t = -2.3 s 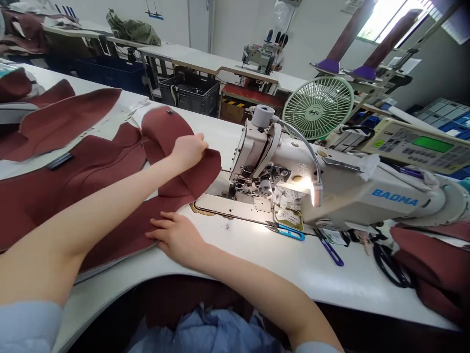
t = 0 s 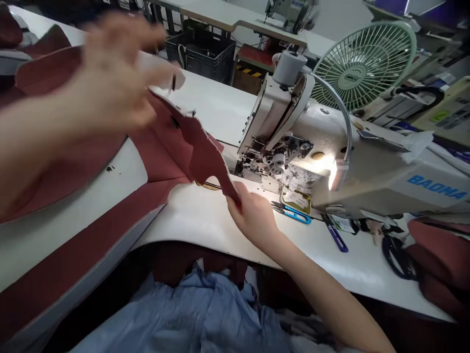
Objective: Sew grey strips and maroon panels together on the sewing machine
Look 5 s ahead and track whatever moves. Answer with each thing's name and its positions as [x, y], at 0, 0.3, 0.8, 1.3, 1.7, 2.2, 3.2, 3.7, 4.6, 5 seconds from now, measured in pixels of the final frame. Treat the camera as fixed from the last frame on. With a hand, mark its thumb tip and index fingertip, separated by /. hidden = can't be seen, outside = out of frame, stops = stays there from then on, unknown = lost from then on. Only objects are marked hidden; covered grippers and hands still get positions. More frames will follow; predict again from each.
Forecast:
large maroon panel assembly: [151, 152] [151, 152] [143, 127] [160, 144] [166, 144] [166, 143] [170, 143] [172, 144] [168, 145] [166, 146]
grey-backed maroon fabric strip: [198, 147] [173, 105] [186, 106] [195, 113] [198, 111] [198, 110] [199, 106] stops
right hand: [230, 200]/[227, 197] [215, 182]/[207, 176] [198, 188]/[190, 175] [221, 212]/[211, 199] [221, 211]/[213, 197] [220, 211]/[213, 196] [224, 205]/[216, 188] [223, 208]/[215, 190] [271, 173]/[263, 180] [271, 173]/[263, 183]

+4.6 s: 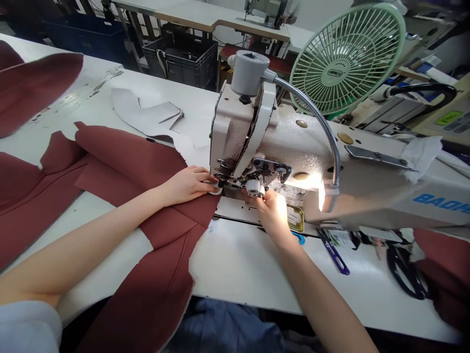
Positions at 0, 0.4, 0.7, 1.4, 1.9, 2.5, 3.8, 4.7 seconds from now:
grey-backed maroon fabric strip: [158, 121] [159, 121] [160, 121] [163, 120] [162, 119] [163, 121] [167, 120] [170, 127]
right hand: [251, 190]/[244, 198] [252, 190]/[244, 201] [208, 232]/[200, 218] [201, 231]/[199, 217] [234, 204]/[228, 198] [212, 222]/[202, 213] [208, 227]/[203, 211] [210, 223]/[204, 209]

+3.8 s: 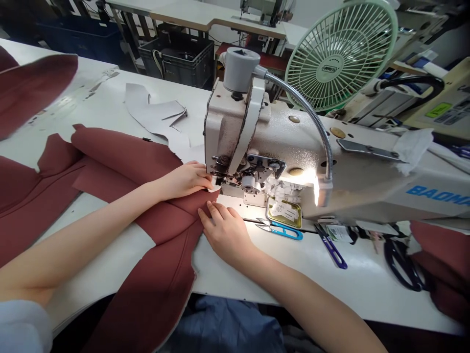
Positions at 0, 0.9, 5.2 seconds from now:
grey-backed maroon fabric strip: [163, 120] [165, 126] [116, 175]
left hand: [207, 184]/[210, 190] [210, 184]/[213, 190] [106, 228]/[134, 205]
right hand: [206, 225]/[201, 210] [209, 221]/[203, 208] [280, 220]/[276, 218]

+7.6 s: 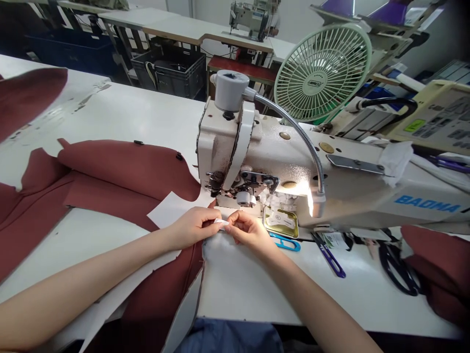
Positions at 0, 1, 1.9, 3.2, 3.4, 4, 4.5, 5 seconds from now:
large maroon panel assembly: [107, 194] [107, 194] [102, 198] [121, 201] [120, 203] [120, 203] [118, 203] [121, 200]
grey-backed maroon fabric strip: [143, 270] [143, 273] [144, 266] [144, 280] [140, 284] [135, 284] [130, 287] [134, 284]
small white label: [222, 225] [224, 225] [210, 208] hidden hidden hidden hidden hidden
left hand: [223, 224]/[208, 230] [223, 222]/[208, 232] [192, 203]/[201, 205] [208, 207]/[208, 205] [208, 211]/[207, 212] [205, 213]/[209, 213] [205, 215]/[211, 211] [209, 207]/[207, 209]
right hand: [224, 225]/[229, 228] [228, 222]/[232, 226] [219, 209]/[218, 213] [221, 201]/[216, 202] [220, 201]/[216, 201] [218, 201]/[217, 201] [214, 232]/[207, 224] [211, 233]/[205, 227]

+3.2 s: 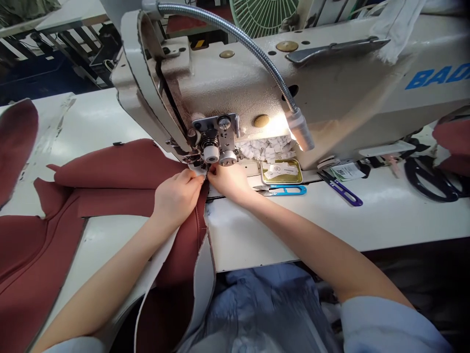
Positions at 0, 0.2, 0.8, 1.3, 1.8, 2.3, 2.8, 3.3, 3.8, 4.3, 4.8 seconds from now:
large maroon panel assembly: [114, 198] [115, 200] [115, 201] [110, 201] [112, 197] [115, 193] [114, 193] [111, 191] [107, 188] [109, 183] [100, 188]
grey-backed maroon fabric strip: [162, 255] [160, 259] [157, 260] [154, 264] [157, 261] [167, 256] [166, 254] [159, 267] [158, 267] [143, 256] [138, 188]
left hand: [199, 180]/[201, 178] [201, 183]/[203, 185] [200, 187]/[206, 187] [201, 188]/[208, 184] [203, 180]/[204, 184] [203, 184]/[201, 193] [175, 206]/[194, 185] [198, 198]/[206, 192] [201, 184]/[208, 187] [199, 180]/[205, 182] [180, 192]/[190, 193]
right hand: [214, 172]/[212, 174] [213, 172]/[212, 173] [211, 172]/[212, 173] [213, 201]/[206, 196] [211, 203]/[206, 199] [213, 210]/[211, 213] [219, 209]/[212, 210] [227, 223]/[226, 218] [220, 213]/[216, 205] [213, 201]/[205, 190] [208, 197]/[203, 187]

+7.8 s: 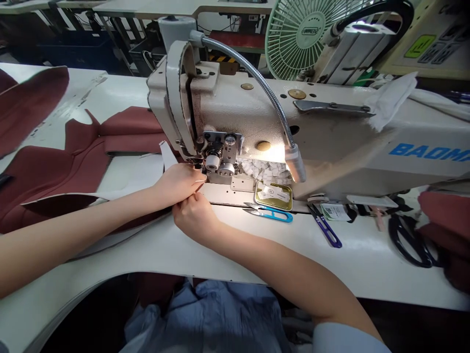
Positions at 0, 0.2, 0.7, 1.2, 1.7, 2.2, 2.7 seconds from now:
large maroon panel assembly: [103, 152] [104, 151] [102, 149] [97, 146] [88, 143] stops
grey-backed maroon fabric strip: [147, 176] [149, 169] [150, 172] [156, 166] stops
left hand: [198, 180]/[195, 190] [189, 181]/[194, 185] [196, 187]/[201, 188] [191, 181]/[197, 186] [191, 189]/[193, 191] stops
right hand: [185, 205]/[184, 210] [184, 204]/[181, 200] [160, 231]/[161, 232] [180, 227]/[182, 226] [199, 216]/[193, 210] [198, 216]/[191, 204] [196, 216]/[190, 203]

